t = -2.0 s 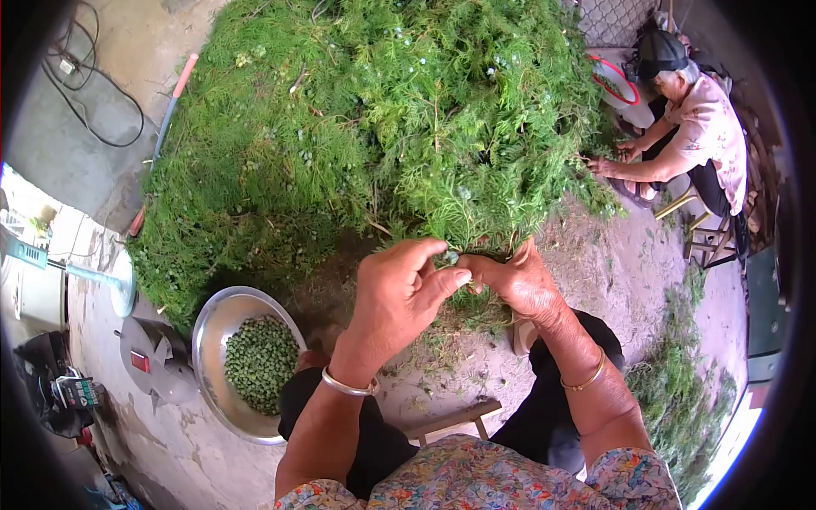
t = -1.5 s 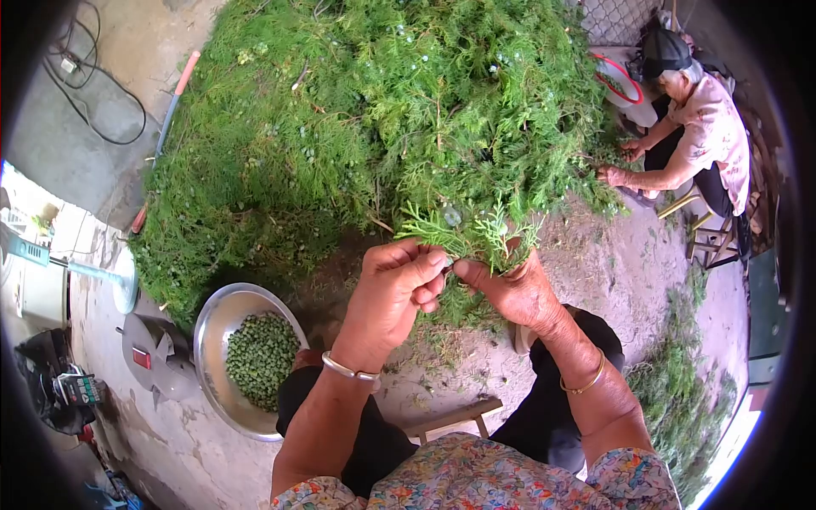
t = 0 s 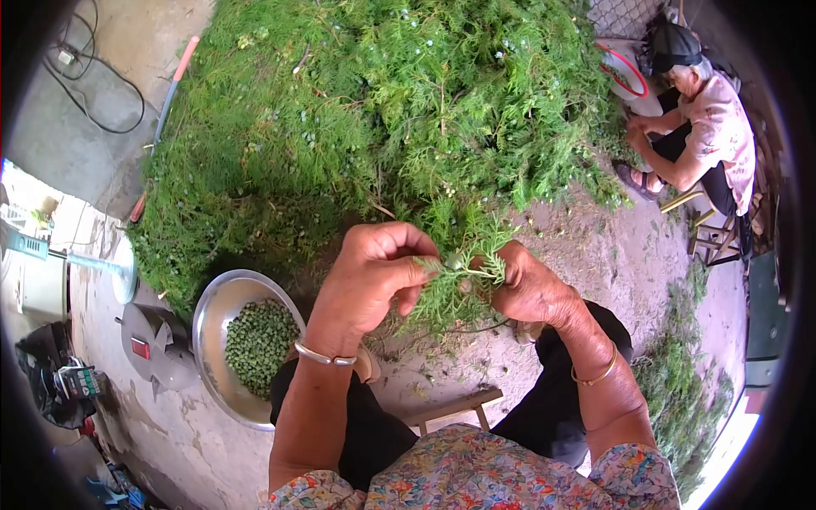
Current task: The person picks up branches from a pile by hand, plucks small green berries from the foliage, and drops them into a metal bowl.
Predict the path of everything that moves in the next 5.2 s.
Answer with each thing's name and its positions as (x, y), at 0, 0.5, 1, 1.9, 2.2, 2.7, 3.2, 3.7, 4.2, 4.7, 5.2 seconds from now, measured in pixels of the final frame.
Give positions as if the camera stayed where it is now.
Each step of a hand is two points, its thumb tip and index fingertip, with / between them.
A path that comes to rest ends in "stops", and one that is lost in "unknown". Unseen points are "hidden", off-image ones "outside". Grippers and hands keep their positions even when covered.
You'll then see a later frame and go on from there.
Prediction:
small green cypress sprig: (464, 274) (454, 278) (461, 276) (457, 277) (462, 250) (506, 219) (464, 237) (505, 217) (464, 224) (498, 221) (548, 192)
handful of green berries: hidden hidden hidden hidden (352, 217) (444, 268) (447, 282) (451, 274) (452, 278) (423, 263) (385, 243)
left hand: (433, 265)/(434, 263) (386, 223)/(397, 236) (448, 286)/(446, 268) (426, 255)/(423, 256) (350, 206)/(360, 203) (387, 210)/(466, 248) (418, 221)/(457, 232) (421, 226)/(458, 239) (426, 232)/(455, 232) (471, 264)/(471, 269) (363, 235)/(391, 219)
right hand: (477, 288)/(474, 285) (494, 290)/(473, 282) (488, 289)/(474, 280) (476, 281)/(479, 279) (474, 256)/(484, 263) (465, 253)/(485, 219) (455, 273)/(467, 266) (468, 234)/(466, 244) (458, 261)/(456, 260) (469, 242)/(472, 258) (568, 176)/(546, 181)

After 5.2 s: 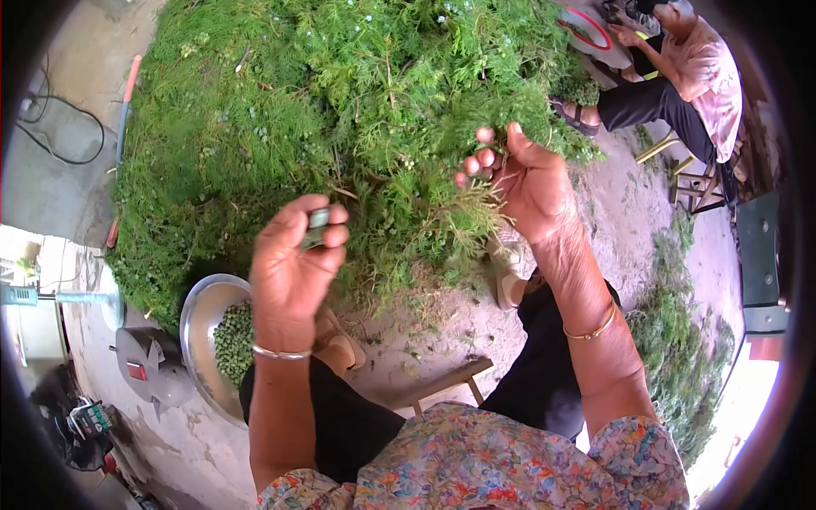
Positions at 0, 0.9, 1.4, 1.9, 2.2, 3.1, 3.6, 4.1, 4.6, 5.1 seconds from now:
long forked cypress branch: hidden (408, 251) (418, 231) (432, 195) (465, 118) (410, 143) (369, 175) (374, 173) (367, 182) (371, 185)
left hand: (290, 221)/(319, 200) (258, 316)/(244, 299) (393, 287)/(378, 285) (407, 243)/(413, 249) (422, 262)/(422, 254) (344, 191)/(330, 166) (386, 210)/(376, 200) (338, 192)/(344, 189) (391, 222)/(394, 201) (405, 221)/(401, 211)
right hand: (512, 126)/(487, 135) (704, 308)/(714, 304) (476, 196)/(483, 173) (494, 170)/(490, 176) (488, 136)/(465, 152) (429, 201)/(415, 172) (407, 235)/(393, 227) (401, 217)/(394, 211) (407, 233)/(389, 228) (410, 241)/(400, 230)

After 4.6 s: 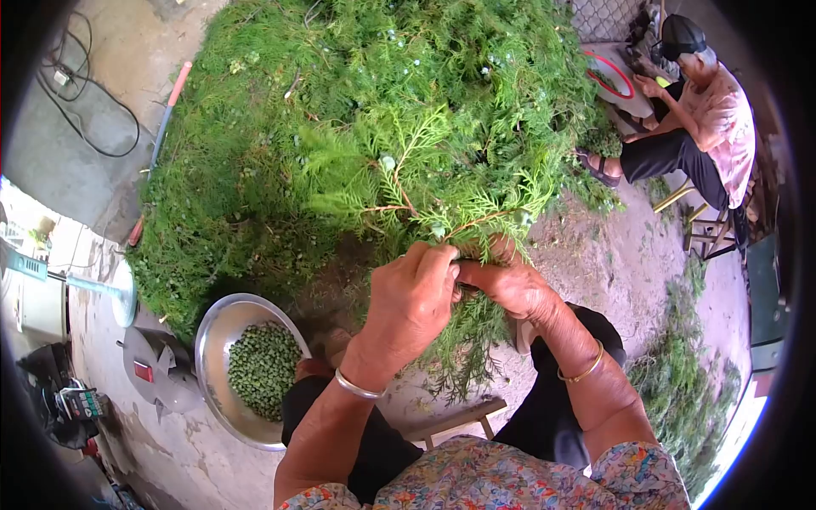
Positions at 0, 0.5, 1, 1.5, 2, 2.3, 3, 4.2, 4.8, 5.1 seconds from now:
long forked cypress branch: (427, 229) (429, 232) (424, 231) (449, 231) (440, 242) (445, 255) (462, 258) (455, 262) (445, 256) (432, 269)
left hand: (449, 268)/(456, 250) (461, 268)/(458, 259) (453, 265)/(455, 261) (426, 244)/(428, 229) (445, 246)/(432, 233) (428, 223)/(429, 237) (426, 233)/(444, 257) (443, 229)/(437, 217) (280, 205)/(294, 206) (353, 225)/(358, 223)
right hand: (456, 278)/(438, 272) (457, 285)/(447, 275) (457, 281)/(446, 281) (461, 260)/(453, 256) (461, 280)/(454, 267) (455, 272)/(441, 279) (469, 294)/(451, 293) (469, 287)/(471, 292) (472, 285)/(458, 280) (467, 291)/(452, 285)

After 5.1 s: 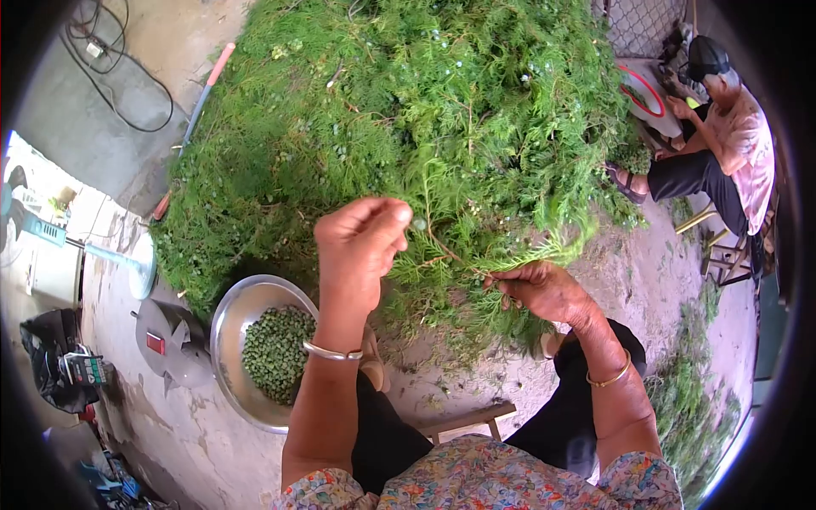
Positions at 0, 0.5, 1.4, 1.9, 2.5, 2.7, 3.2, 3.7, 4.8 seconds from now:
long forked cypress branch: (467, 263) (468, 270) (465, 263) (488, 223) (527, 235) (527, 228) (511, 202) (498, 170) (748, 294)
left hand: (402, 210)/(405, 209) (419, 239)/(413, 237) (411, 227)/(409, 225) (219, 268)/(236, 278) (280, 300)/(268, 284) (460, 300)/(447, 251) (471, 279)/(473, 254) (440, 277)/(444, 242) (740, 352)/(759, 313)
right hand: (498, 287)/(484, 280) (506, 291)/(489, 281) (509, 287)/(497, 281) (511, 268)/(499, 263) (533, 225)/(517, 215) (532, 222)/(522, 221) (530, 220)/(510, 224) (536, 229)/(525, 234) (528, 311)/(527, 299)

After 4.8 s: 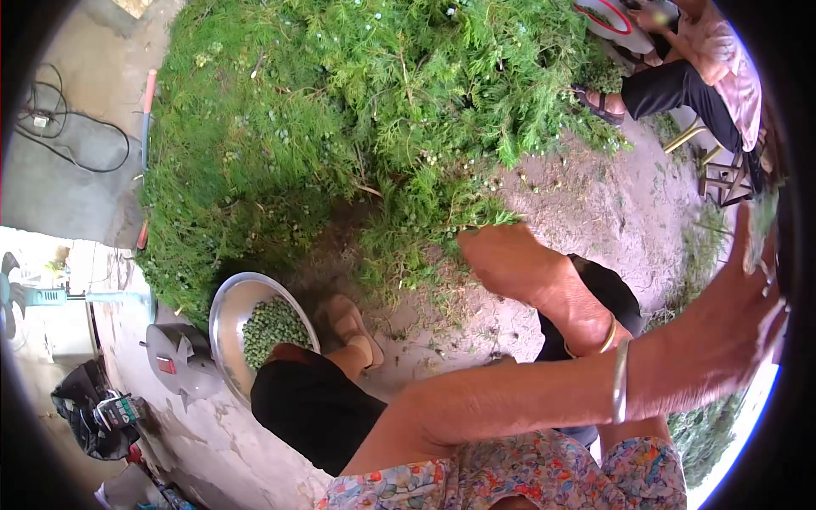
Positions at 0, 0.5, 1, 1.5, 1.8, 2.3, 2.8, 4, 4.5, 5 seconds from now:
cypress branch with pale berry cluster: hidden (409, 219) (409, 202) (402, 214) (392, 193) (424, 162) (423, 163) (401, 207) (380, 203) (388, 195)
left hand: (756, 314)/(779, 260) (417, 261)/(406, 251) (411, 227)/(412, 218) (371, 185)/(366, 185) (341, 164)/(342, 163) (319, 184)/(312, 175) (344, 197)/(331, 186) (398, 204)/(394, 189) (324, 173)/(339, 175) (321, 173)/(347, 169)
right hand: (479, 267)/(477, 252) (496, 287)/(486, 266) (501, 291)/(486, 261) (471, 252)/(474, 235) (407, 233)/(438, 223) (428, 163)/(411, 183) (426, 153)/(410, 172) (419, 183)/(431, 221) (411, 184)/(420, 217) (423, 187)/(422, 210)

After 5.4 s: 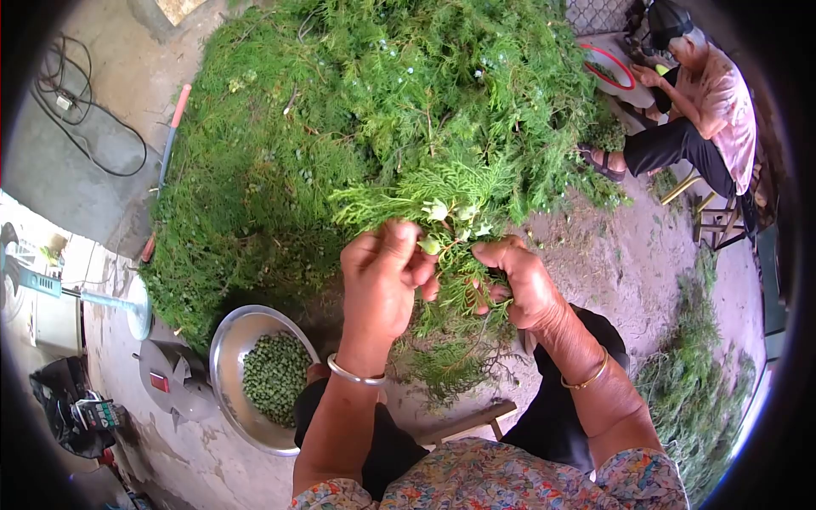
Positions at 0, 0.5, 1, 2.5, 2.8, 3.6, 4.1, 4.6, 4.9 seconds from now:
cypress branch with pale berry cluster: (453, 255) (449, 259) (457, 252) (460, 272) (453, 271) (462, 262) (465, 252) (464, 253) (458, 251)
handful of green berries: hidden hidden hidden hidden hidden (331, 270) (388, 266) (420, 271) (437, 273)
left hand: (418, 229)/(421, 233) (426, 241)/(427, 234) (366, 237)/(368, 220) (356, 248)/(364, 242) (441, 262)/(432, 234) (304, 237)/(331, 250) (374, 235)/(394, 249) (460, 251)/(449, 265) (429, 245)/(439, 266)
right hand: (478, 241)/(470, 261) (473, 245)/(467, 266) (487, 234)/(477, 250) (478, 255)/(493, 281) (458, 269)/(472, 299) (491, 265)/(477, 261) (467, 251)/(491, 279) (456, 275)/(474, 296) (458, 275)/(470, 296)

